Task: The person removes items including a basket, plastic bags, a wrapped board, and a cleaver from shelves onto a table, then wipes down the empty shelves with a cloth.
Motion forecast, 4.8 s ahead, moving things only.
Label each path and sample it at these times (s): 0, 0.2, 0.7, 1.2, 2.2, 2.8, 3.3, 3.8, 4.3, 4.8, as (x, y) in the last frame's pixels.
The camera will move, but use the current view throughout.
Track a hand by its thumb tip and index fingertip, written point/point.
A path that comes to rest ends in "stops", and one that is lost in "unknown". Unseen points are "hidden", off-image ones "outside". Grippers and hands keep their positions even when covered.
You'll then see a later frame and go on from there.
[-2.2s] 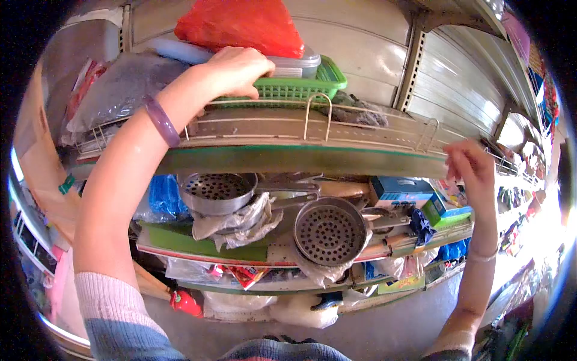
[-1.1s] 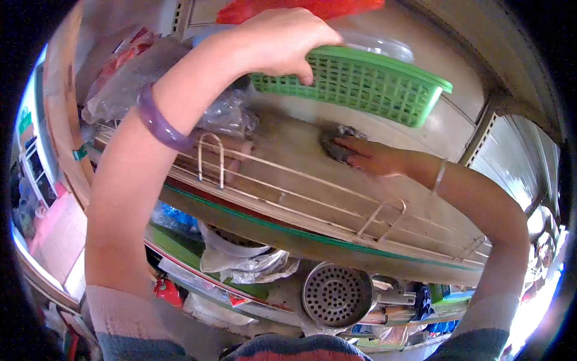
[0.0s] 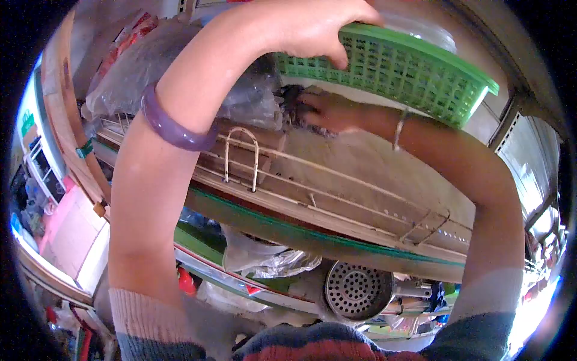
green plastic basket with clear lidded container: (392, 70) (400, 73) (397, 67) (395, 83) (394, 95) hidden hidden (396, 86) (399, 75) (399, 76)
dark grey cleaning cloth: (298, 108) (308, 104) (432, 168) (399, 176) (475, 215) (470, 208) (416, 183) (415, 156) (307, 105) (320, 98)
left hand: (347, 64)/(370, 37) (352, 64)/(376, 37) (335, 60)/(369, 26) (327, 65)/(356, 32) (326, 75)/(358, 51) (350, 87)/(378, 60) (352, 87)/(379, 63) (338, 70)/(361, 39) (335, 65)/(355, 31) (325, 58)/(349, 26)
right hand: (304, 123)/(295, 108) (324, 128)/(316, 114) (416, 149)/(419, 161) (428, 213)/(410, 196) (480, 213)/(473, 201) (476, 228)/(467, 205) (436, 201)/(421, 181) (421, 172)/(414, 158) (319, 122)/(309, 116) (356, 104)/(342, 90)

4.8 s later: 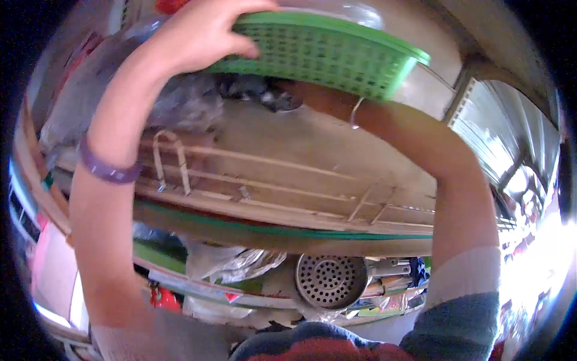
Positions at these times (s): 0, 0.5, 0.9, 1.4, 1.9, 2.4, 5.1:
green plastic basket with clear lidded container: (325, 52) (315, 59) (316, 55) (320, 98) (307, 103) (323, 104) hidden
dark grey cleaning cloth: (257, 92) (408, 88) (411, 69) (347, 41) (394, 66) (427, 89) (280, 140)
left hand: (244, 50)/(267, 14) (238, 57)/(261, 21) (229, 55)/(252, 21) (234, 84)/(262, 58) (237, 89)/(262, 71) (239, 86)/(261, 66) (238, 60)/(256, 31)
right hand: (293, 92)/(278, 80) (417, 96)/(413, 80) (432, 80)/(424, 55) (334, 24)/(323, 18) (299, 31)/(279, 23) (442, 81)/(429, 64) (477, 249)/(467, 244)

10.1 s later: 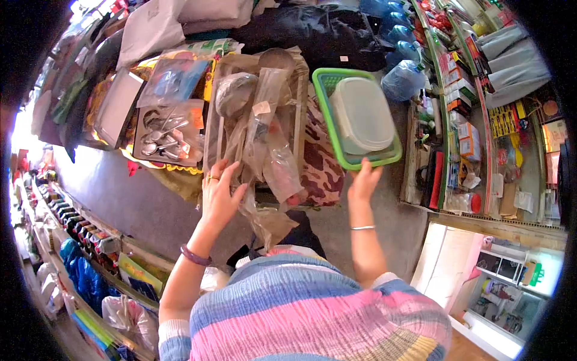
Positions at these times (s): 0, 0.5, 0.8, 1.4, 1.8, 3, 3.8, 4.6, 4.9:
green plastic basket with clear lidded container: (357, 117) (341, 110) stops
left hand: (242, 188)/(235, 164) (241, 187)/(236, 162) (237, 188)/(231, 163) (204, 232)/(180, 219) outside unknown
right hand: (365, 159)/(374, 152) (344, 135)/(346, 142) (356, 141)/(351, 145) (276, 162)/(264, 159) outside/(156, 360) unknown

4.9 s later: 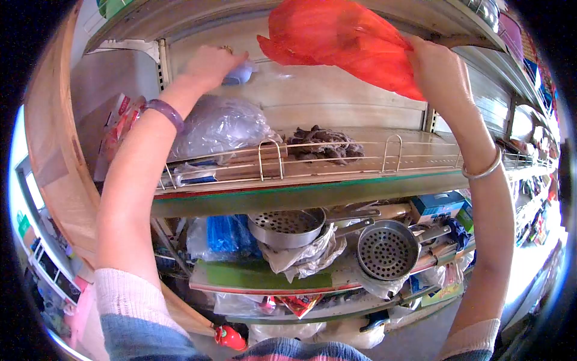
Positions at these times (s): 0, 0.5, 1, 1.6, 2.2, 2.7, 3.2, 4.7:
red plastic bag: (341, 43) (492, 149) hidden hidden hidden hidden hidden hidden
round pale blue plastic lid: (236, 72) (367, 83) (547, 243) hidden hidden hidden hidden hidden
dark board wrapped in clear plastic: (216, 128) (216, 128) (216, 128) (216, 128) (216, 128) (216, 128) (216, 128) (177, 129)
left hand: (225, 65)/(240, 56) (330, 88)/(377, 76) unknown
right hand: (413, 54)/(411, 43) (532, 158)/(534, 146) unknown

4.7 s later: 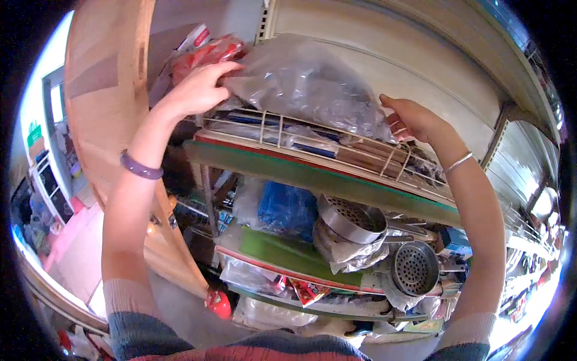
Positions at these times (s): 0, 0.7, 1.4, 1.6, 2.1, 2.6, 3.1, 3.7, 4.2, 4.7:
dark board wrapped in clear plastic: (302, 86) (311, 88) (260, 75) (257, 77) (262, 78) (268, 74) (297, 73) (317, 81) (319, 74) (313, 62)
left hand: (227, 90)/(240, 67) (250, 99)/(257, 61) (199, 65)/(202, 58) (184, 67)/(187, 62) (193, 86)/(201, 85) (204, 70)/(200, 60) (259, 48)/(272, 30) (258, 61)/(277, 40) (263, 40)/(275, 24) (245, 39)/(267, 14)
right hand: (381, 97)/(382, 112) (391, 121)/(382, 98) (313, 81)/(303, 46) (311, 76)/(299, 48) (332, 65)/(320, 41) (333, 53)/(321, 32) (317, 59)/(324, 36) (372, 86)/(359, 99) (391, 78)/(381, 76) (388, 63)/(391, 47)

